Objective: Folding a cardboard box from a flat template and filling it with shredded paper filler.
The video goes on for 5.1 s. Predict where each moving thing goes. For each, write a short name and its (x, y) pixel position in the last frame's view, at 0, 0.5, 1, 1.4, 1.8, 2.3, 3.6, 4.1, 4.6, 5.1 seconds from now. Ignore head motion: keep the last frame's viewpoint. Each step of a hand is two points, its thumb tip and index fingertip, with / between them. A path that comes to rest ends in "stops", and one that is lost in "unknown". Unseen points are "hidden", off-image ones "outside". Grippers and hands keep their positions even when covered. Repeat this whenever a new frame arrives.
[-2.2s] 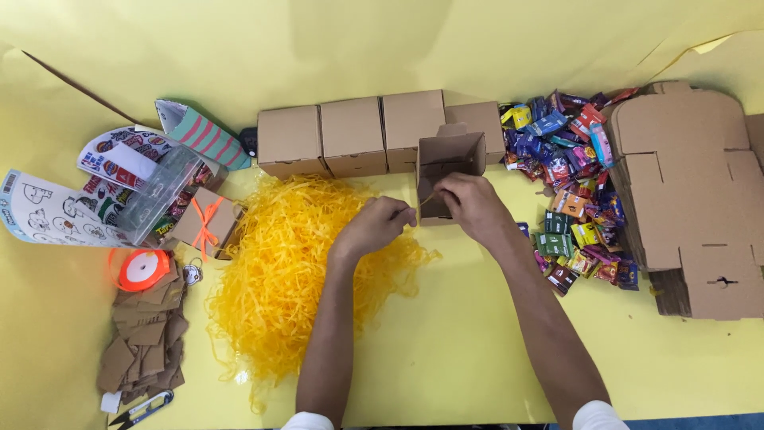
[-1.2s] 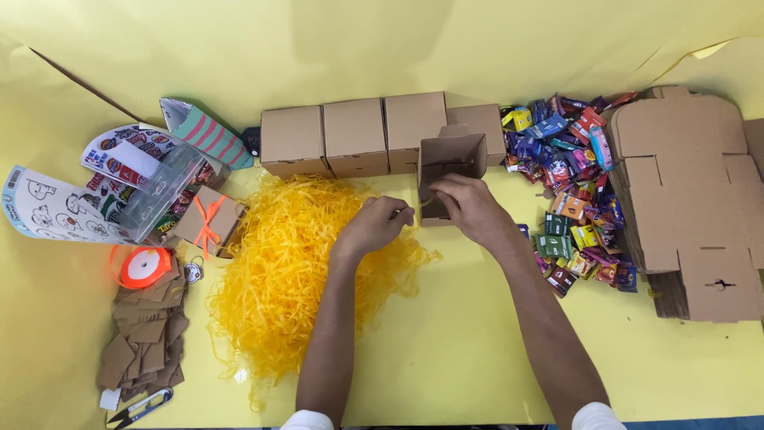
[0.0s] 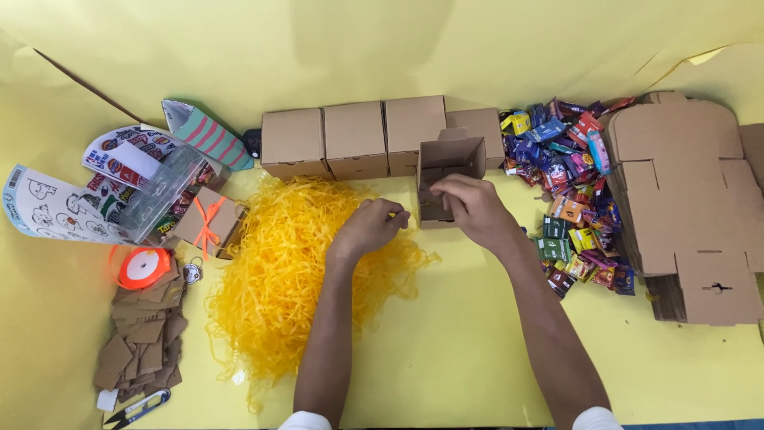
left hand: (404, 216)/(406, 227) (411, 212)/(415, 222) (394, 208)/(400, 217) (374, 207)/(369, 222) (371, 207)/(379, 188) (417, 199)/(418, 208) (421, 207)/(425, 213) (423, 207)/(425, 215) (416, 215)/(422, 223) (409, 213)/(415, 222)
right hand: (448, 192)/(429, 192) (431, 204)/(419, 204) (443, 197)/(430, 200) (448, 195)/(436, 195) (437, 198)/(429, 196) (442, 198)/(435, 197) (454, 192)/(435, 188) (435, 201)/(421, 198) (432, 203)/(417, 201) (438, 195)/(427, 196)

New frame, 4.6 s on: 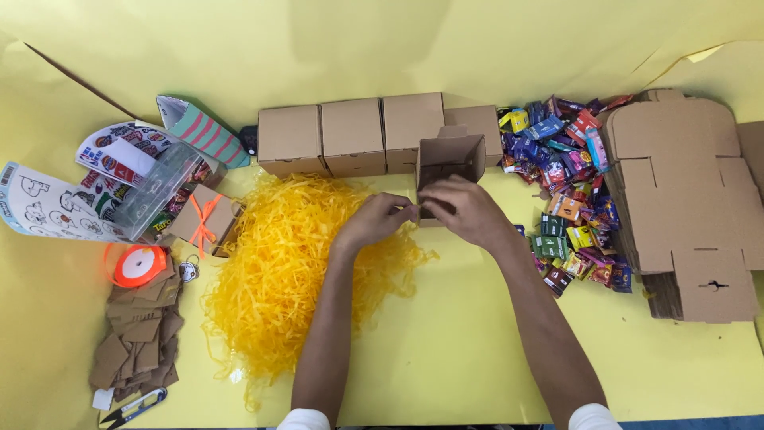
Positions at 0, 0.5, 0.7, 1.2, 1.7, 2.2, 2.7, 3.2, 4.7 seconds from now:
right hand: (429, 198)/(414, 196) (436, 190)/(424, 191) (427, 198)/(412, 193) (438, 192)/(427, 190) (427, 202)/(414, 198) (443, 183)/(431, 182) (422, 206)/(409, 199) (418, 211)/(406, 203) (445, 190)/(428, 186)

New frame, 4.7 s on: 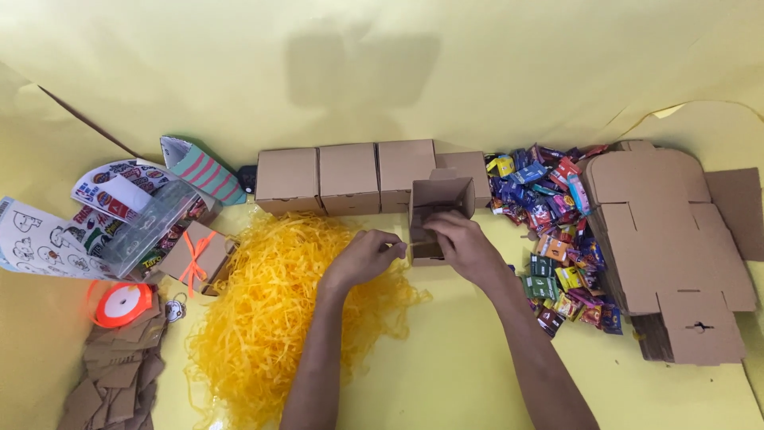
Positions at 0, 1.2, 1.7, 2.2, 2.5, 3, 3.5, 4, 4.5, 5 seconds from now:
left hand: (402, 249)/(405, 258) (408, 246)/(409, 257) (394, 243)/(397, 253) (407, 253)/(410, 251) (411, 248)/(415, 250) (391, 227)/(395, 229) (382, 210)/(387, 210) (380, 243)/(383, 242) (381, 241)/(382, 238) (378, 223)/(382, 220)
right hand: (436, 233)/(420, 228) (421, 245)/(408, 241) (439, 231)/(428, 230) (430, 236)/(411, 230) (418, 243)/(408, 240) (434, 239)/(422, 238) (424, 224)/(417, 228) (416, 225)/(410, 232) (419, 221)/(413, 226) (413, 228)/(406, 225)

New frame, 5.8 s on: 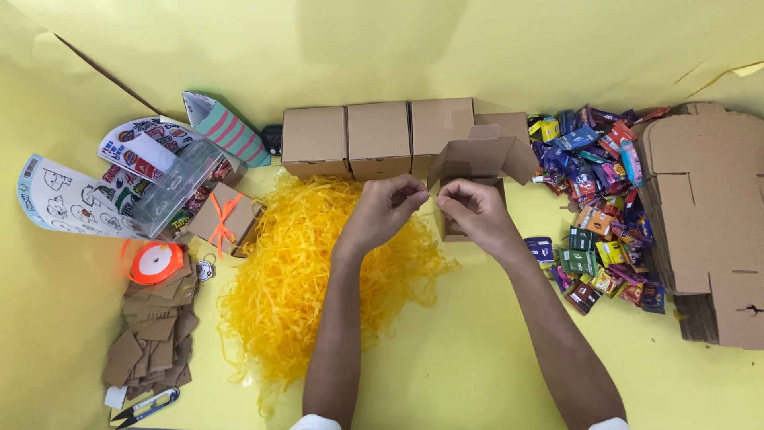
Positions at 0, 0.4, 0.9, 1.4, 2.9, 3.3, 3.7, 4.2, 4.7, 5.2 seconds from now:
yellow shredded paper strand: (432, 196) (427, 191) (413, 183) (424, 185) (450, 209) (445, 208) (445, 214) stops
left hand: (425, 200)/(430, 198) (407, 183)/(410, 183) (363, 172)/(364, 173) (456, 209)/(461, 184) (448, 215)/(451, 220) (441, 221)/(442, 227) (436, 221)/(438, 228) (439, 221)/(440, 229) (434, 227)/(435, 232) (434, 220)/(435, 227)
right hand: (439, 202)/(435, 202) (448, 208)/(444, 204) (456, 202)/(447, 204) (451, 209)/(442, 207) (455, 213)/(444, 210) (465, 213)/(444, 197) (463, 215)/(450, 212) (450, 219)/(434, 214) (464, 204)/(448, 200) (454, 212)/(443, 211)

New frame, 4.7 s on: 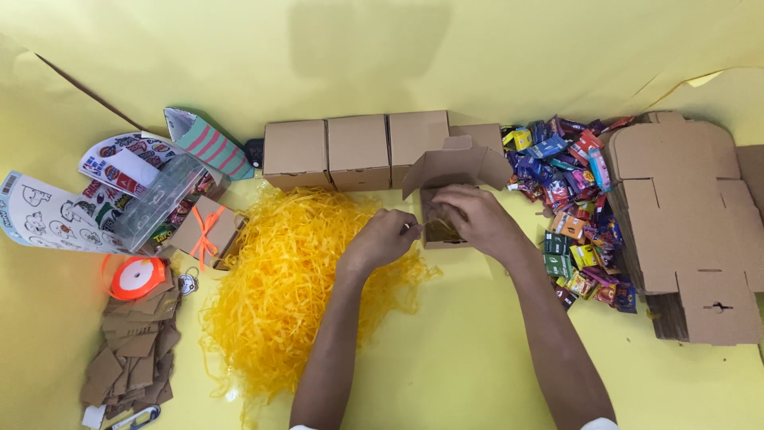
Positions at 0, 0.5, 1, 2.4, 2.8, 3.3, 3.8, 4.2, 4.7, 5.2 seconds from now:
yellow shredded paper strand: (425, 222) (425, 220) (424, 218) (446, 203) (432, 209) stops
left hand: (416, 232)/(418, 238) (415, 226)/(417, 232) (422, 221)/(423, 229) (424, 223)/(419, 223) (424, 225)/(421, 223) (417, 221)/(421, 224) (429, 211)/(434, 217) (437, 207)/(442, 211) (427, 204)/(435, 213) (426, 210)/(436, 214)
right hand: (443, 209)/(428, 205) (434, 217)/(423, 216) (426, 221)/(418, 213) (474, 202)/(475, 198) (456, 208)/(445, 195) (450, 204)/(440, 209) (433, 214)/(425, 206) (434, 204)/(425, 190) (446, 200)/(440, 198) (437, 211)/(430, 202)

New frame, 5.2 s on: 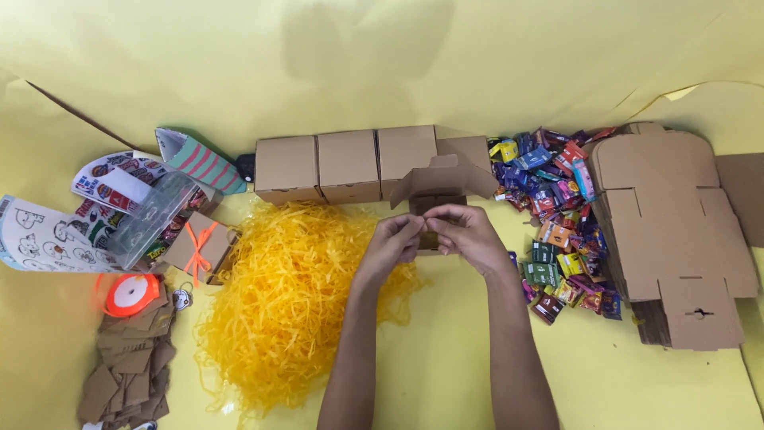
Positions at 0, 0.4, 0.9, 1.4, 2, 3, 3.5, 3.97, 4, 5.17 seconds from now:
left hand: (420, 222)/(430, 226) (424, 225)/(432, 228) (430, 237)/(436, 245) (421, 237)/(426, 243) (415, 231)/(422, 238) (418, 238)/(424, 244) (413, 239)/(419, 245) (420, 233)/(425, 238) (420, 233)/(424, 238) (413, 234)/(420, 234)
right hand: (430, 223)/(424, 214) (443, 207)/(443, 197) (438, 220)/(433, 222) (440, 210)/(432, 204) (448, 210)/(445, 202) (427, 237)/(419, 222) (452, 219)/(445, 204) (430, 228)/(419, 221) (430, 228)/(419, 221) (420, 227)/(411, 219)

